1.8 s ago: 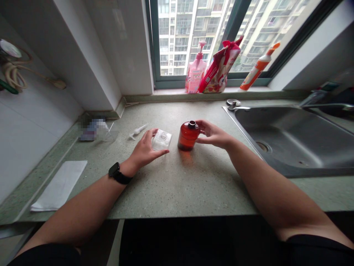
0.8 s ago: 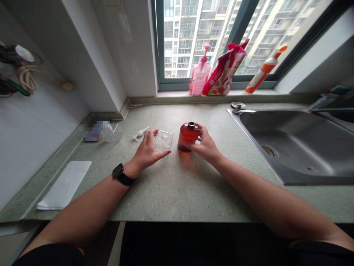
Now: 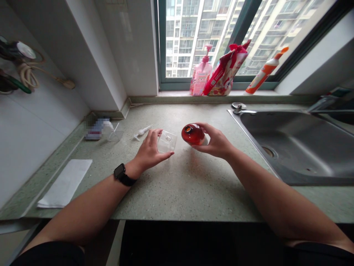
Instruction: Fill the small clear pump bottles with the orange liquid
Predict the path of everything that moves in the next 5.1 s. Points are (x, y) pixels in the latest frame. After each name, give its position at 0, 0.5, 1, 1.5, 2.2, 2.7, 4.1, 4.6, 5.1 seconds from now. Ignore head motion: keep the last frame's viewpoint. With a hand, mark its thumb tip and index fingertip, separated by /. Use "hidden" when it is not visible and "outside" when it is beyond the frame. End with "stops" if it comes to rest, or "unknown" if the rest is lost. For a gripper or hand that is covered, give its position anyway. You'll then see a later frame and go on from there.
red-orange bottle with dark neck: (194, 134) (197, 138) (195, 142) (194, 142) (195, 143) (197, 142) stops
left hand: (173, 154)/(164, 132) (176, 156)/(168, 134) (174, 154)/(168, 131) (175, 155)/(170, 132) (177, 155)/(170, 133) (179, 155)/(171, 132) stops
right hand: (192, 146)/(191, 126) (194, 150)/(188, 129) (194, 153)/(186, 132) (195, 154)/(186, 133) (196, 153)/(188, 133) (198, 151)/(189, 131) (199, 149)/(190, 130) stops

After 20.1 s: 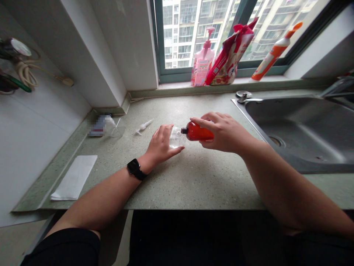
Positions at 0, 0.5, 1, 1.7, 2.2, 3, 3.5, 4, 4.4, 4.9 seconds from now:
red-orange bottle with dark neck: (200, 132) (200, 132) (200, 132) (200, 132) (199, 132) (200, 131) (199, 132) (199, 132) (199, 130) (202, 124)
right hand: (202, 139)/(190, 121) (202, 139)/(190, 121) (203, 139)/(190, 121) (203, 139)/(190, 121) (202, 139)/(190, 121) (202, 139)/(190, 121) (202, 139)/(190, 121) (201, 140)/(190, 122) (199, 140)/(191, 120) (198, 133)/(199, 111)

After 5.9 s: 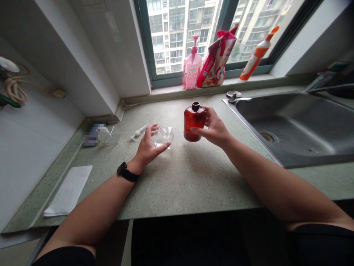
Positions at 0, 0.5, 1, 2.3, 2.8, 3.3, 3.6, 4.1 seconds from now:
small clear square bottle: (163, 137) (166, 139) (167, 140) (169, 143) stops
red-orange bottle with dark neck: (194, 123) (194, 122) (193, 129) (194, 136) stops
left hand: (170, 144)/(157, 126) (173, 149)/(162, 128) (175, 150)/(165, 129) (176, 152)/(169, 131) stops
right hand: (191, 129)/(194, 109) (192, 132)/(191, 109) (193, 137)/(187, 119) (197, 145)/(185, 127) stops

